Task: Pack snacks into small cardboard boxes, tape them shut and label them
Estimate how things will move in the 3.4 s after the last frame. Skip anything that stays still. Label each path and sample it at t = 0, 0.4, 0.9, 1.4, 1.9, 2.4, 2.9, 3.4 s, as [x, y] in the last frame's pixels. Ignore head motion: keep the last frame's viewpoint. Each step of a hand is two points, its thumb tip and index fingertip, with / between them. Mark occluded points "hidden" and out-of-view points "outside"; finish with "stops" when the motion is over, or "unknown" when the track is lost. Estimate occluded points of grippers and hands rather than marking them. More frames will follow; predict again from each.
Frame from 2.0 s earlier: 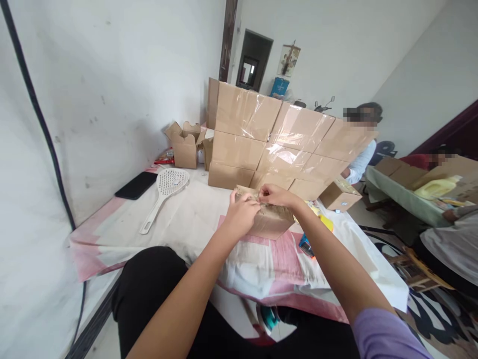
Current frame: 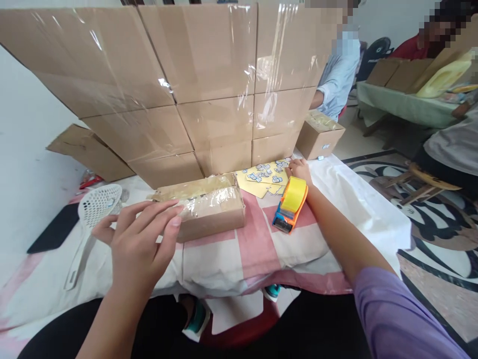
small cardboard box: [200, 207] [200, 207] [199, 207] [201, 206] [199, 205] [195, 204] [187, 204] [186, 205]
small cartoon sticker: [288, 164] [290, 157] [242, 206] [238, 206] [235, 207] [230, 206] [222, 205] [223, 209]
left hand: [171, 220]/[182, 209] [176, 205]/[181, 195] [171, 209]/[179, 200] [173, 205]/[181, 198] [173, 204]/[180, 198] [167, 203]/[175, 199] [157, 205]/[164, 200] [160, 203]/[165, 202]
right hand: [286, 168]/[286, 172] [292, 148]/[298, 161] [241, 202]/[246, 209] [237, 199]/[242, 211] [235, 210]/[235, 205] [237, 220]/[228, 203] [228, 235]/[220, 204] [227, 238]/[221, 205]

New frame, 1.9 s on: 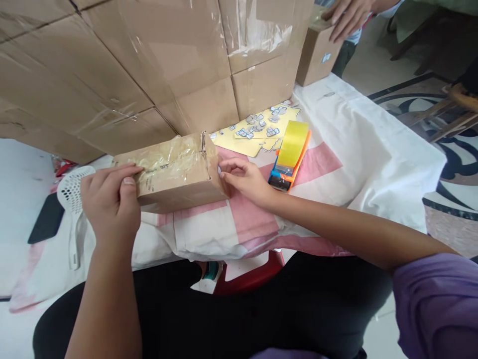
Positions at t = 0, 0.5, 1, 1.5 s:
small cardboard box: [172, 175] [169, 174] [161, 175] [160, 176]
small cartoon sticker: [220, 172] [214, 170] [204, 171] [206, 175]
left hand: [132, 177]/[144, 170] [125, 178]/[139, 172] [115, 181]/[127, 175] [118, 178]/[130, 177]
right hand: [220, 175]/[219, 169] [224, 186]/[210, 168] [217, 204]/[202, 171] [216, 207]/[203, 171]

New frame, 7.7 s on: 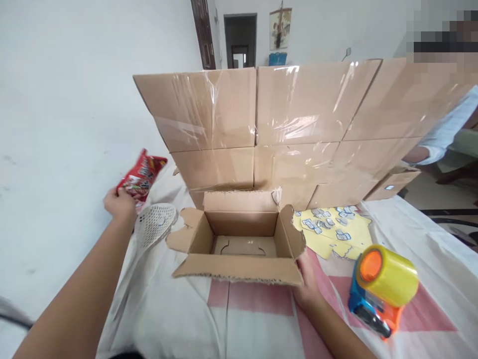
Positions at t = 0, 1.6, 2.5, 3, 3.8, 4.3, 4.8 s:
small cardboard box: [239, 244] [228, 244] [272, 277] [279, 278] [278, 273] [282, 280] [279, 276]
red snack bag: [142, 177] [230, 246] hidden hidden hidden hidden hidden
orange and blue tape dispenser with yellow roll: [382, 289] [382, 289] [382, 289] [382, 289] [374, 291] [370, 299] [372, 308]
right hand: [281, 266]/[277, 240] [279, 281]/[280, 246] [320, 279]/[334, 226] [347, 285]/[331, 257] [389, 268]/[379, 270] [395, 279]/[370, 270] [404, 289]/[373, 280]

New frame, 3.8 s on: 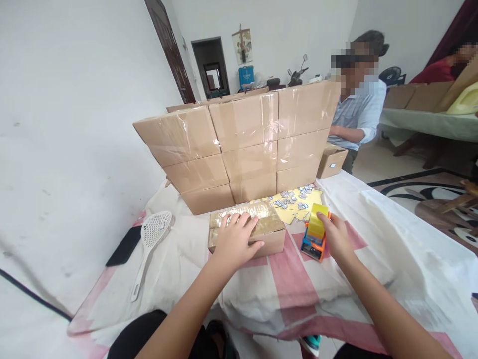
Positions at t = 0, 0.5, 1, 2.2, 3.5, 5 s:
orange and blue tape dispenser with yellow roll: [316, 232] [311, 236] [310, 240] [297, 260] [292, 254] [291, 252]
left hand: [261, 241]/[258, 220] [255, 246]/[258, 226] [255, 247]/[258, 229] [299, 297]/[297, 275] [295, 282]/[292, 276] [295, 278]/[290, 267]
right hand: [316, 213]/[315, 217] [314, 216]/[307, 218] [317, 219]/[307, 222] [300, 244]/[290, 240] [298, 245]/[289, 239] [299, 242]/[289, 234]

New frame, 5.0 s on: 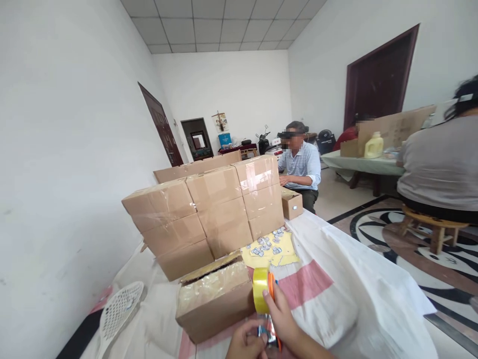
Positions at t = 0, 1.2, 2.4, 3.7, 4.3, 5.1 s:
orange and blue tape dispenser with yellow roll: [265, 304] [265, 307] [264, 302] [272, 291] [272, 304] [285, 290]
strip of clear tape: hidden hidden hidden [272, 330] outside [265, 355]
left hand: [266, 333]/[268, 325] [267, 334]/[254, 337] [263, 336]/[259, 324] [275, 342]/[273, 347] outside/[280, 358] [262, 344]/[270, 351]
right hand: [265, 290]/[261, 283] [265, 284]/[259, 285] [265, 287]/[260, 290] [279, 264]/[273, 272] [274, 275]/[269, 281] [289, 265]/[284, 270]

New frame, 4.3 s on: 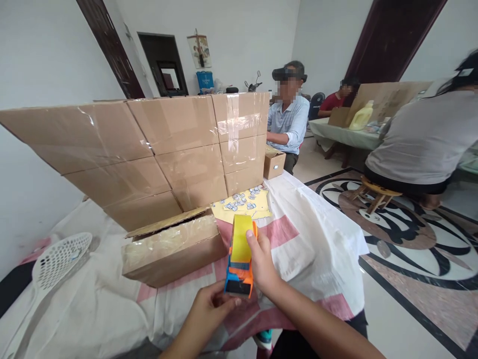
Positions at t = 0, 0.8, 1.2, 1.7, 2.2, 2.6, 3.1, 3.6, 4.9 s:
small cardboard box: [173, 249] [173, 249] [173, 249] [173, 249] [173, 249] [173, 249] [173, 249] [178, 249] [189, 244]
orange and blue tape dispenser with yellow roll: [241, 256] [261, 243] [273, 219] [279, 221] [275, 221] stops
strip of clear tape: [233, 297] [228, 295] [219, 288] [217, 288] [214, 281] [214, 287] [222, 260] [153, 242] [143, 233]
left hand: [242, 299]/[242, 294] [227, 288]/[234, 291] [220, 281]/[225, 289] [216, 279]/[221, 282] [216, 277]/[222, 281] [213, 274]/[219, 278] [172, 260]/[175, 252] [122, 256]/[128, 244] [128, 236]/[140, 227]
right hand: [248, 229]/[241, 234] [267, 220]/[259, 224] [274, 199]/[269, 204] [286, 202]/[284, 203] [212, 284]/[209, 276] [222, 272]/[225, 277] [225, 251]/[228, 261] [157, 236]/[173, 245] [142, 234]/[148, 233]

